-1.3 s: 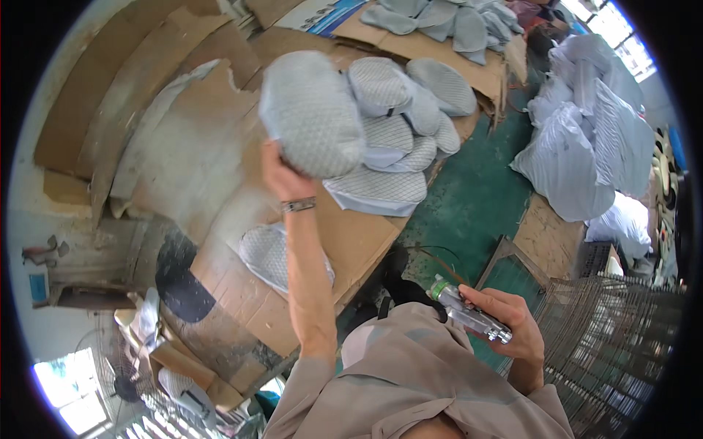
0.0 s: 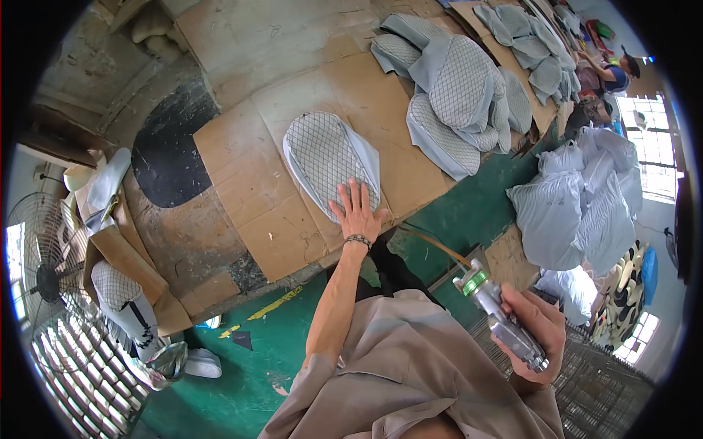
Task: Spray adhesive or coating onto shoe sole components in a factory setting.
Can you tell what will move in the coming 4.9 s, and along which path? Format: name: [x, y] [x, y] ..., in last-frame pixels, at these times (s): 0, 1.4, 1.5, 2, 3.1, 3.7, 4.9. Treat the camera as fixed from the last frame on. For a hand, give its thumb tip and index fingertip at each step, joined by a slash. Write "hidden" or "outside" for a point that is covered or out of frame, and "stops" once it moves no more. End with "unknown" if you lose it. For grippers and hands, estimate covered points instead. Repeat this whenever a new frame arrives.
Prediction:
metal spray gun with green collar: [503, 317] [543, 339] [543, 340] [545, 348] [542, 340] [539, 307] [543, 254]
gray mesh-patterned shoe upper: [330, 165] [330, 165] [330, 165] [330, 165] [326, 167] [325, 170] [517, 54]
left hand: [384, 212]/[362, 186] [345, 314]/[344, 313] [345, 312]/[344, 312] [324, 257]/[324, 253] [318, 210]/[317, 217] [310, 209]/[311, 213] [522, 31]/[525, 31]
right hand: [495, 332]/[508, 283] [536, 343]/[539, 321] [537, 341]/[541, 319] [540, 354]/[538, 331] [535, 348]/[536, 315] [532, 334]/[530, 284] [536, 269]/[551, 238]

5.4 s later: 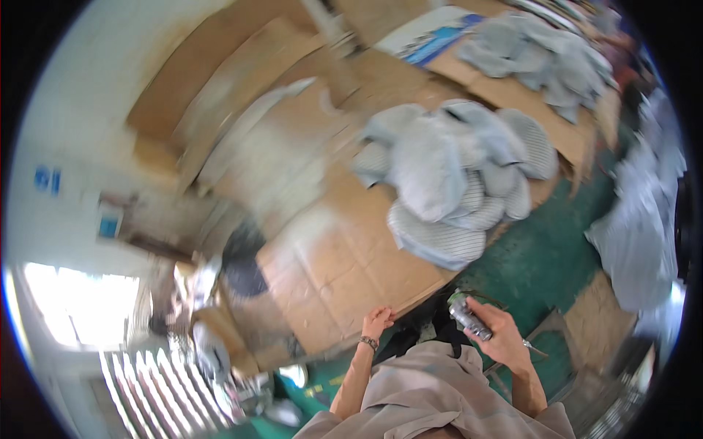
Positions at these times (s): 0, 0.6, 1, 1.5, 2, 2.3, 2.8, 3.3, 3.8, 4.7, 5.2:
metal spray gun with green collar: [469, 316] [322, 324] [260, 320] [251, 322] stops
stack of gray shoe uppers: [211, 351] [211, 351] [211, 351] [211, 351] [211, 351] [211, 351] [205, 350] [202, 352] [195, 352] [189, 333] [188, 326]
stack of gray shoe uppers: hidden [208, 378] [208, 378] [208, 378] [208, 378] [208, 378] [208, 378] [213, 380] [207, 378] [210, 360] [217, 360]
left hand: [387, 306]/[391, 305] [378, 359]/[378, 339] [271, 331]/[285, 332] [268, 333]/[261, 332] [236, 358]/[208, 361] [241, 363]/[212, 364] [241, 358]/[214, 362] [232, 357]/[213, 359] [213, 353]/[200, 357] [226, 362]/[210, 363] [222, 382]/[217, 378]
right hand: [469, 333]/[469, 301] [315, 365]/[316, 320] [327, 363]/[331, 340] [267, 376]/[257, 356] [252, 372]/[239, 360] [232, 377]/[218, 362] [234, 362]/[204, 348] [221, 351]/[202, 347] [199, 345]/[185, 345] [173, 329]/[167, 333] [164, 324]/[160, 329]

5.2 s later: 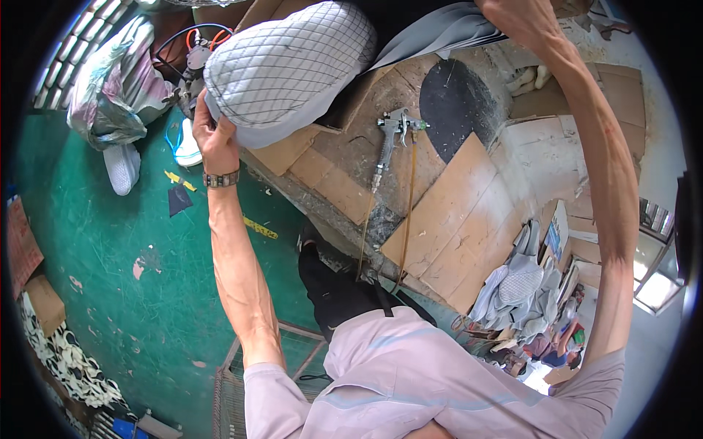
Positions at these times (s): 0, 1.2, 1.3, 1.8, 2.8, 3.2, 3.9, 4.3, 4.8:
metal spray gun with green collar: [392, 132] [392, 132] [392, 132] [392, 132] [392, 132] [392, 132] [392, 132] [392, 132] [364, 114]
stack of gray shoe uppers: [428, 27] [580, 157] [586, 226] [545, 291] [488, 244] [482, 255] [468, 241] [473, 250] [473, 250]
stack of gray shoe uppers: [286, 75] [266, 56] [304, 47] stops
left hand: [227, 114]/[213, 84] [199, 74]/[189, 84] [284, 83]/[264, 72] [490, 232]/[496, 242] [455, 211]/[443, 190] [495, 234]/[500, 208] [460, 246]/[475, 228] [459, 244]/[476, 226] [350, 171]/[336, 154]

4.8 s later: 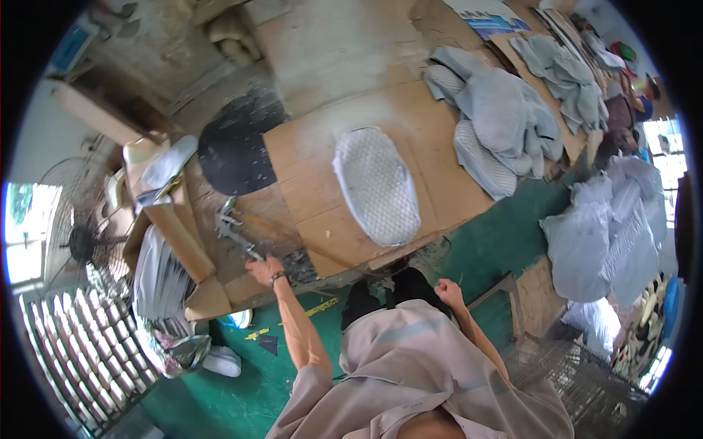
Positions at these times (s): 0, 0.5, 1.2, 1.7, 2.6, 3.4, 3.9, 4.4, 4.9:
metal spray gun with green collar: [230, 226] [237, 231] [573, 252] [550, 347] [518, 377] [565, 355] stops
left hand: [268, 254]/[249, 260] [276, 242]/[287, 249] [497, 278]/[493, 261] unknown
right hand: [436, 287]/[439, 281] [413, 265]/[414, 249] [555, 261]/[569, 230] [526, 356]/[545, 303] [503, 386]/[528, 332] [532, 370]/[546, 335] [549, 365]/[555, 325] [547, 368]/[550, 340] [540, 369]/[553, 332]

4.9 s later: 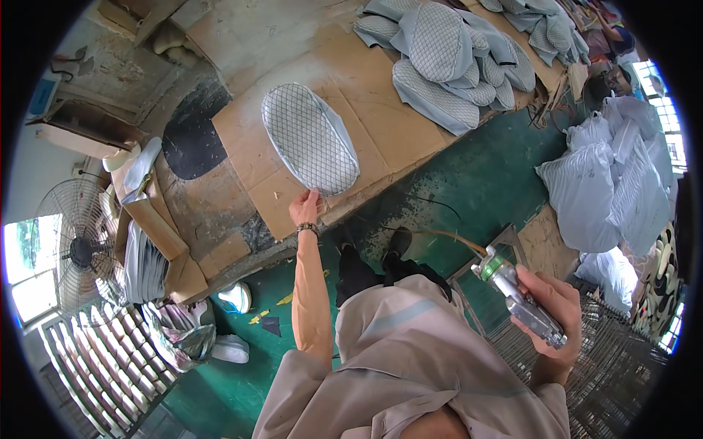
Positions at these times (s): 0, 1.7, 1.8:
metal spray gun with green collar: [520, 296] [518, 226] [516, 226]
stack of gray shoe uppers: [310, 139] [316, 117] [314, 116]
left hand: [313, 187]/[312, 190] [279, 168]/[281, 172] [280, 167]/[282, 171]
right hand: [509, 324]/[520, 268] [515, 250]/[522, 200] [514, 249]/[520, 199]

